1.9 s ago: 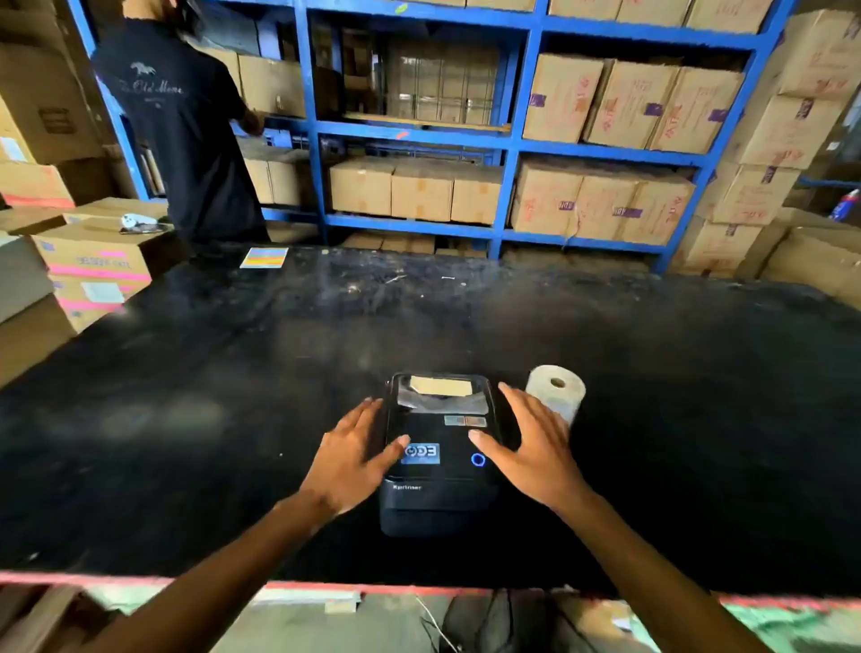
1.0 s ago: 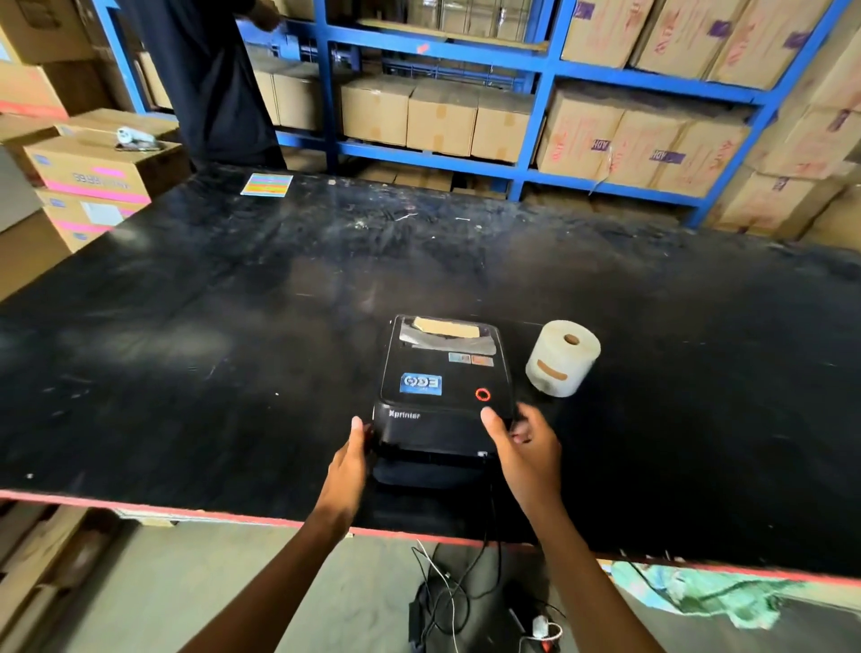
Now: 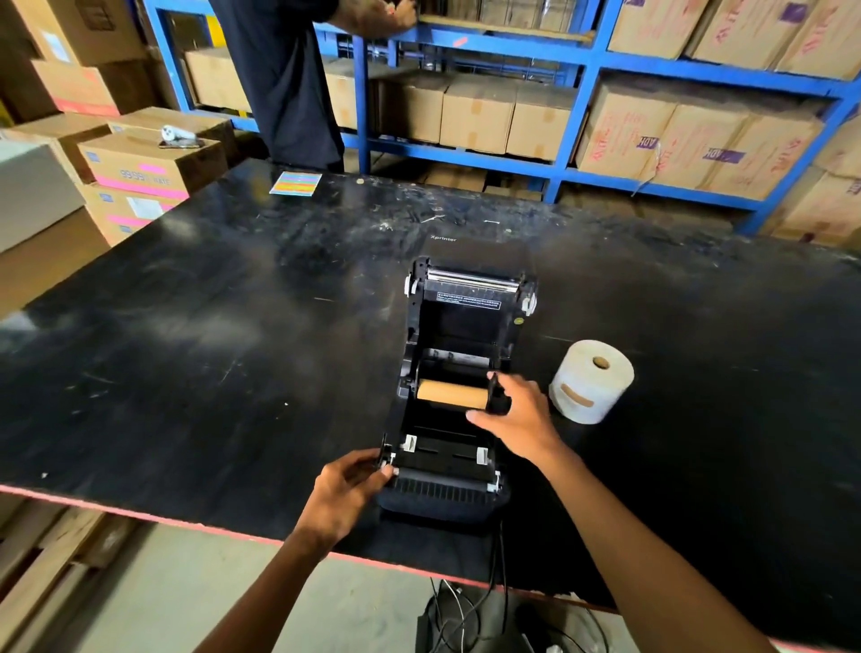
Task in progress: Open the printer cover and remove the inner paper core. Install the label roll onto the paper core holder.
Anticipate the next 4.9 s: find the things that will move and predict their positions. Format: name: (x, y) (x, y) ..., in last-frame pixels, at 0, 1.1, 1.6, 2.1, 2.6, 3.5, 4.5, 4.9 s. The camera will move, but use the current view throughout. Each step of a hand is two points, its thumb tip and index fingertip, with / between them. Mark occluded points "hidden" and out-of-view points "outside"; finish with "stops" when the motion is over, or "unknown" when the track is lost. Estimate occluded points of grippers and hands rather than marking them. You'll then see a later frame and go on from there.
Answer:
white label roll: (591, 381) (591, 381) (591, 381) (591, 381) (591, 381) (596, 375) (669, 422) (681, 447)
brown cardboard core: (452, 394) (673, 442) (688, 484) (596, 451) (620, 489) stops
black roll holder spindle: (492, 397) (709, 468) (738, 493) (662, 471) (640, 516) (630, 515) stops
black holder end plate: (414, 388) (584, 401) (593, 455) (608, 459) (627, 464) stops
strip of brown tape: (576, 396) (576, 396) (576, 396) (576, 396) (576, 396) (583, 392) (702, 429) (733, 464)
left hand: (388, 476)/(386, 457) (584, 418)/(595, 397) (596, 474)/(592, 442) (572, 453)/(578, 440) (602, 497)/(593, 478) (566, 377)/(571, 396) (672, 404)/(661, 426) (684, 425)/(664, 446)
right hand: (470, 416)/(486, 379) (716, 470)/(705, 461) (729, 497)/(722, 493) (689, 476)/(687, 482) (664, 511)/(669, 521) (589, 382)/(600, 363) (705, 427)/(692, 399) (712, 442)/(716, 445)

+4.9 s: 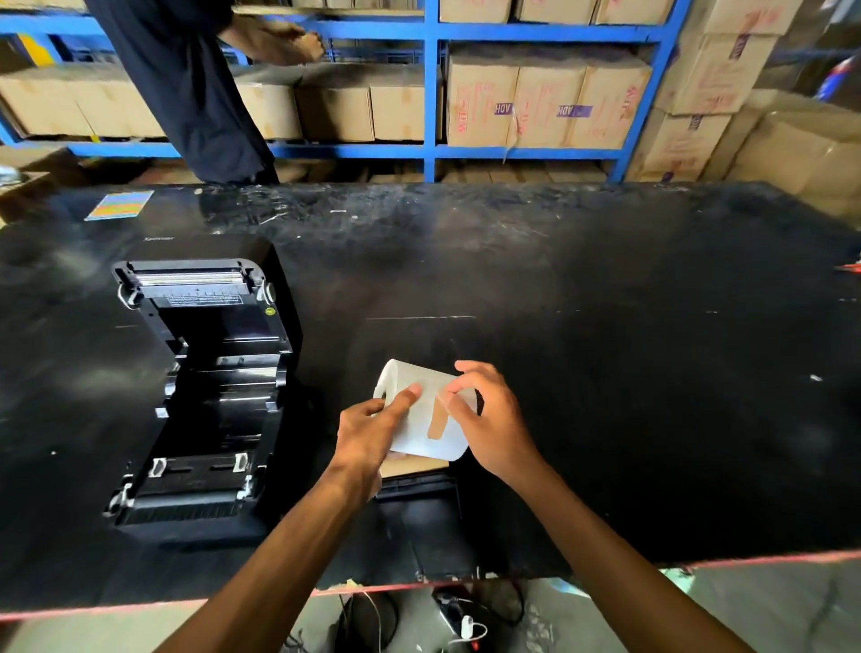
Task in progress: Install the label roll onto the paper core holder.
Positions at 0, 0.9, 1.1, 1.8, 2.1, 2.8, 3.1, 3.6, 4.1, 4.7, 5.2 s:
white label roll: (424, 409) (399, 422) (387, 423) (360, 418) (373, 403) (384, 392) (400, 387) (475, 367) (484, 388) (450, 375) (431, 368)
black roll holder spindle: (417, 486) (417, 486) (418, 485) (478, 397) (467, 385) (442, 391) (333, 391) (428, 350) (438, 370) (396, 362) hidden
black holder end plate: (376, 439) (376, 439) (376, 439) (376, 439) (376, 439) (376, 439) (376, 439) (376, 439) (370, 434) (355, 369) (369, 361)
strip of brown tape: (439, 417) (503, 523) stops
left hand: (419, 386)/(417, 411) (375, 398)/(379, 413) (360, 400)/(365, 413) (317, 405)/(334, 401) (328, 390)/(344, 388) (344, 372)/(356, 376) (367, 367)/(368, 373) (393, 367)/(397, 375) (382, 443)/(374, 424) (368, 379)/(379, 381) (365, 380)/(369, 347)
right hand: (446, 397)/(444, 401) (493, 495)/(500, 478) (446, 477)/(466, 477) (510, 401)/(506, 400) (510, 385)/(510, 372) (450, 367)/(441, 340) (428, 352)/(439, 344) (517, 343)/(492, 346) (527, 363)/(500, 370) (487, 344)/(469, 351) (463, 332)/(457, 328)

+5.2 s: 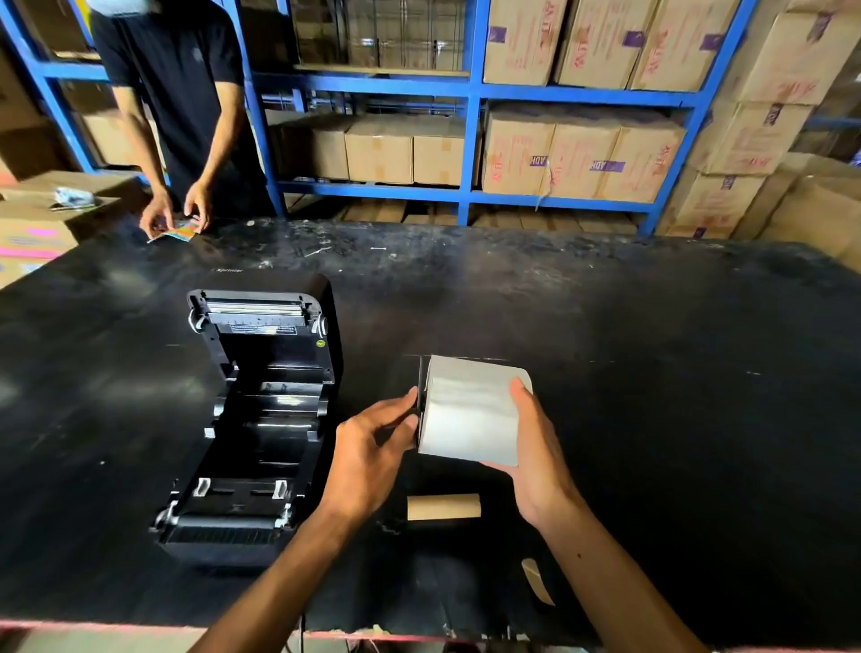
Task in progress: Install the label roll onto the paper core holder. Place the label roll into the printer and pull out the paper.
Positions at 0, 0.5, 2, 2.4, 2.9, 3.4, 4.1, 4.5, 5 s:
white label roll: (474, 411) (430, 398) (230, 407) (239, 412) (252, 422) (252, 423) (249, 429) (253, 428) (260, 429)
black holder end plate: (421, 401) (377, 401) hidden hidden hidden hidden hidden hidden hidden
left hand: (411, 418)/(417, 387) (367, 397)/(401, 387) (207, 412)/(221, 418) (217, 415)/(227, 419) (222, 433)/(233, 420) (221, 447)/(201, 458) (214, 469)/(193, 480) (211, 458)/(208, 464) (210, 459)/(216, 467)
right hand: (511, 379)/(501, 374) (467, 371)/(470, 349) (232, 399)/(278, 362) (247, 407)/(291, 370) (254, 425)/(299, 390) (272, 445)/(285, 453) (270, 459)/(276, 471) (272, 461)/(276, 461) (273, 468)/(277, 469)

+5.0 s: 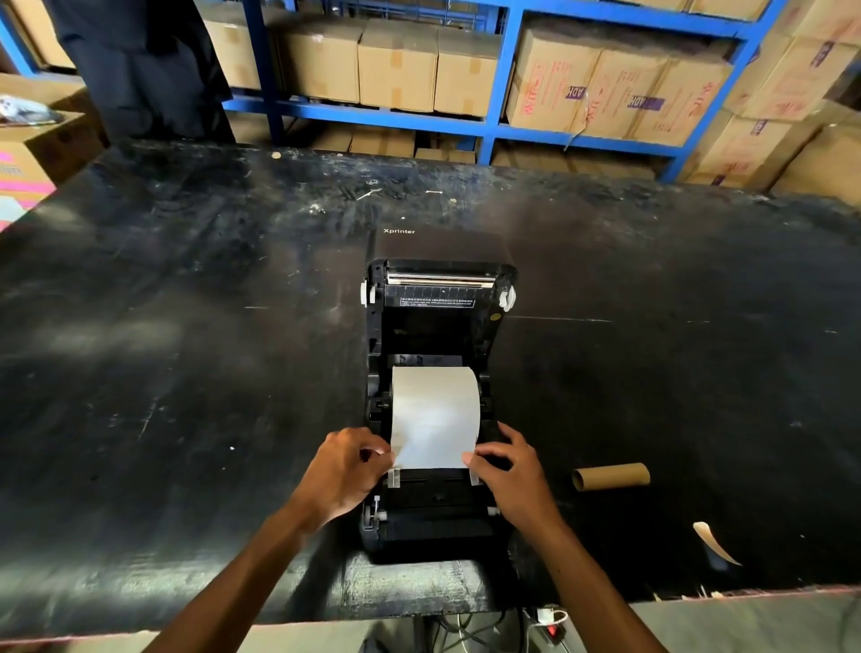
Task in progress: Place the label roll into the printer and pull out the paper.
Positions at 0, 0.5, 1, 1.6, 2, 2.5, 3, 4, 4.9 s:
white label roll: (436, 412) (435, 414) (435, 414) (435, 416) (433, 422) (435, 428) (449, 447) (479, 523) outside
left hand: (392, 447)/(392, 454) (387, 451)/(388, 467) (393, 445)/(390, 460) (400, 452)/(390, 469) (396, 445)/(394, 454) (391, 453)/(390, 463) (408, 555)/(415, 537) (395, 621)/(406, 602) (330, 484)/(363, 525)
right hand: (463, 453)/(465, 454) (462, 452)/(463, 464) (463, 457)/(462, 469) (467, 451)/(465, 462) (458, 456)/(462, 469) (448, 540)/(443, 514) (462, 530)/(454, 536) (462, 623)/(458, 619) (478, 280)/(471, 270)

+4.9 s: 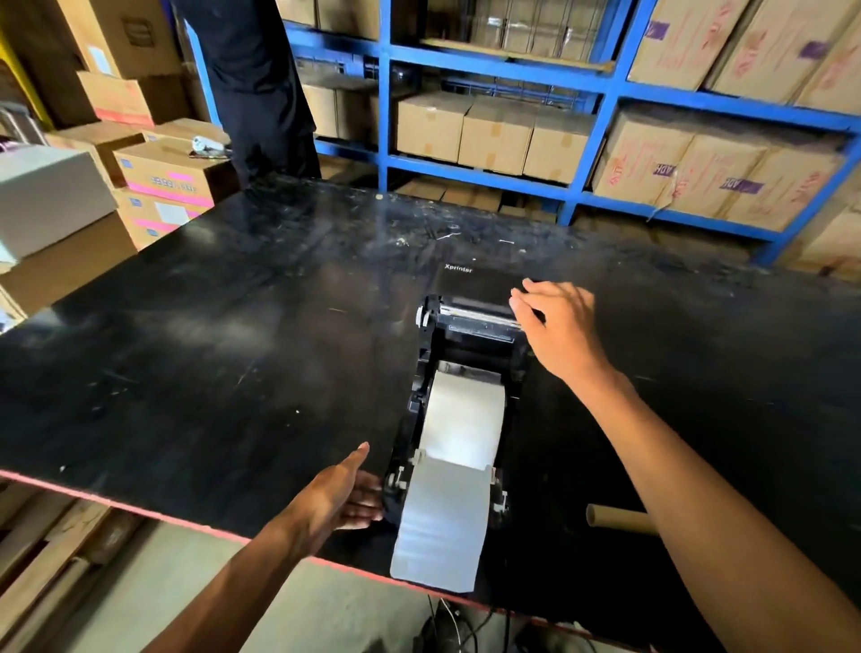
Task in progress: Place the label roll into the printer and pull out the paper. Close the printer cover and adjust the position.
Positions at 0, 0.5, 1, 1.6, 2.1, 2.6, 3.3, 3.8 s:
black label printer with hinged cover: (468, 364) (457, 416) (455, 430) stops
left hand: (367, 445)/(385, 490) (375, 428)/(394, 475) (400, 449)/(399, 480) (394, 457)/(398, 493) stops
right hand: (515, 300)/(512, 294) (491, 476)/(516, 396) (519, 472)/(511, 470) (518, 483)/(509, 476) (519, 482)/(514, 481) (519, 482)/(509, 478) (517, 483)/(510, 490) (516, 483)/(509, 490)

